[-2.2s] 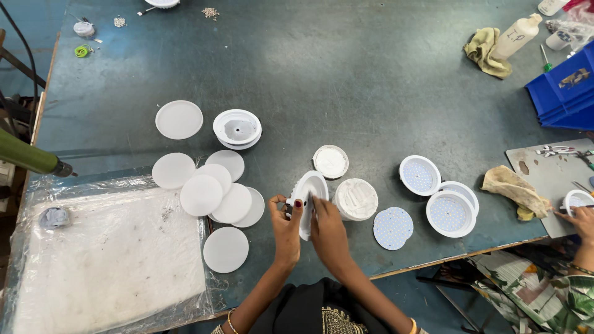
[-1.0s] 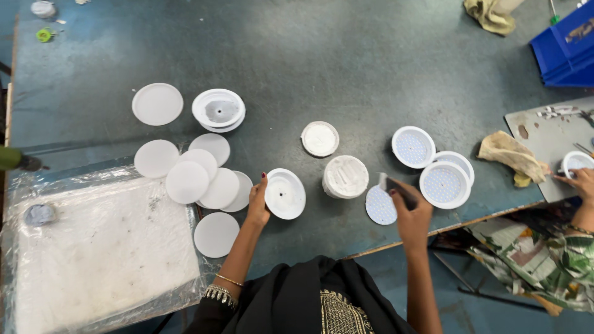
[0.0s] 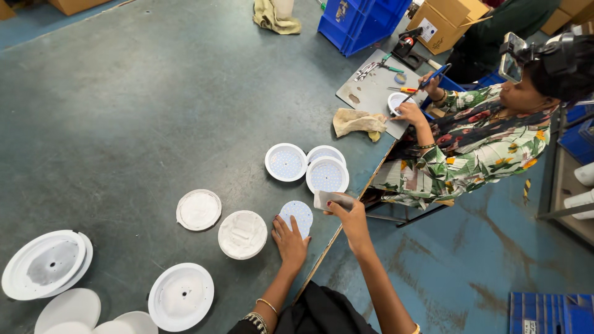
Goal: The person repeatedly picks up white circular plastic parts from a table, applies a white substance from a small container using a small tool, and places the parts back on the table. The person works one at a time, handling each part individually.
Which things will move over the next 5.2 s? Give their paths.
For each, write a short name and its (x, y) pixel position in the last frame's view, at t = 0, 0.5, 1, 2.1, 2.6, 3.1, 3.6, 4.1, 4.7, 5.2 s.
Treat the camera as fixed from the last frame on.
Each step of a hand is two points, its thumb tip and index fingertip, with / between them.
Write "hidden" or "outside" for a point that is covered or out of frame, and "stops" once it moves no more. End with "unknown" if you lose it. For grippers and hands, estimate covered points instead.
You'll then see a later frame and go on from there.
round LED board: (296, 218) (279, 279) outside (167, 315) (191, 289) (202, 290) (211, 303) (223, 295) (215, 299) (214, 292)
small flat dark scraper: (334, 200) (283, 204) (244, 218) (257, 214) (258, 220) (209, 270) (239, 259) (239, 269) (248, 302) (247, 272)
left hand: (310, 237)/(290, 215) (283, 281)/(277, 266) outside/(151, 286) (154, 314)/(173, 271) (178, 291)/(193, 251) (201, 300)/(211, 251) (208, 311)/(212, 254) (222, 292)/(225, 253) (189, 289)/(224, 257) (203, 283)/(213, 250)
right hand: (329, 202)/(326, 196) (285, 208)/(281, 200) (246, 222)/(241, 213) (254, 215)/(256, 202) (259, 223)/(261, 214) (224, 283)/(206, 266) (242, 264)/(229, 254) (239, 275)/(228, 264) (266, 296)/(241, 304) (250, 276)/(233, 268)

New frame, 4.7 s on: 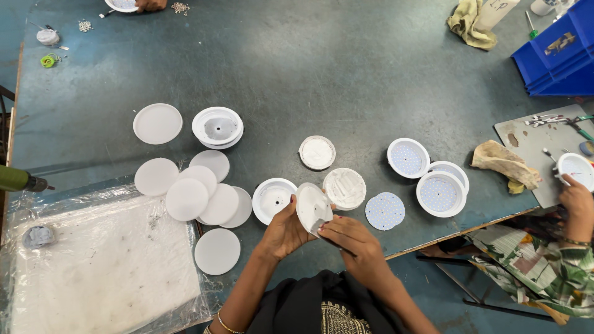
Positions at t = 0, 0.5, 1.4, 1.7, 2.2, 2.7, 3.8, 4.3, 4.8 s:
white round lamp housing: (274, 200) (274, 200) (274, 200) (274, 200) (274, 200) (278, 202) (334, 214) (429, 204) (418, 196)
round LED board: (314, 209) (313, 204) (304, 200) (302, 197) (300, 195) (280, 201) (325, 215) (420, 205) (410, 197)
small flat dark scraper: (326, 233) (334, 214) (322, 205) (316, 226) (302, 216) (446, 212) (532, 269) (558, 293) (566, 285)
left hand: (291, 195)/(321, 192) (302, 198)/(315, 183) (299, 211)/(298, 174) (297, 211)/(296, 174) (295, 206)/(293, 180) (292, 216)/(279, 177) (293, 210)/(289, 207) (399, 207)/(393, 206) (389, 201)/(383, 196)
right hand: (339, 240)/(322, 229) (333, 218)/(326, 204) (319, 206)/(315, 197) (318, 228)/(312, 220) (308, 228)/(302, 208) (444, 215)/(447, 206) (527, 268)/(533, 268) (558, 292)/(566, 296) (564, 284)/(570, 286)

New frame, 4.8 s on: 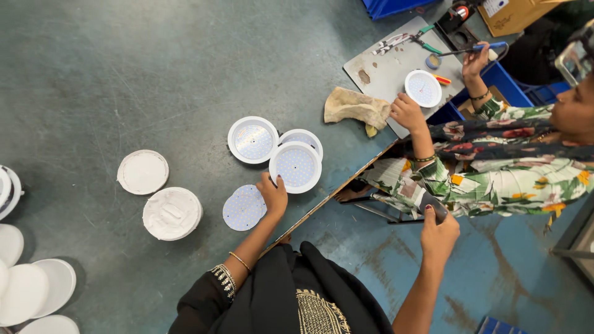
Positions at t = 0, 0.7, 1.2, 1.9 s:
white round lamp housing: (295, 167) (319, 136) (313, 132) (308, 135)
round LED board: (295, 166) (319, 135) (314, 130) (308, 134)
small flat dark scraper: (432, 205) (442, 182) (423, 159) (274, 177)
left hand: (280, 176)/(272, 173) (308, 140)/(298, 142) (321, 151)/(296, 136) outside
right hand: (429, 206)/(436, 204) (440, 179)/(444, 182) (414, 150)/(419, 150) (277, 183)/(277, 174)

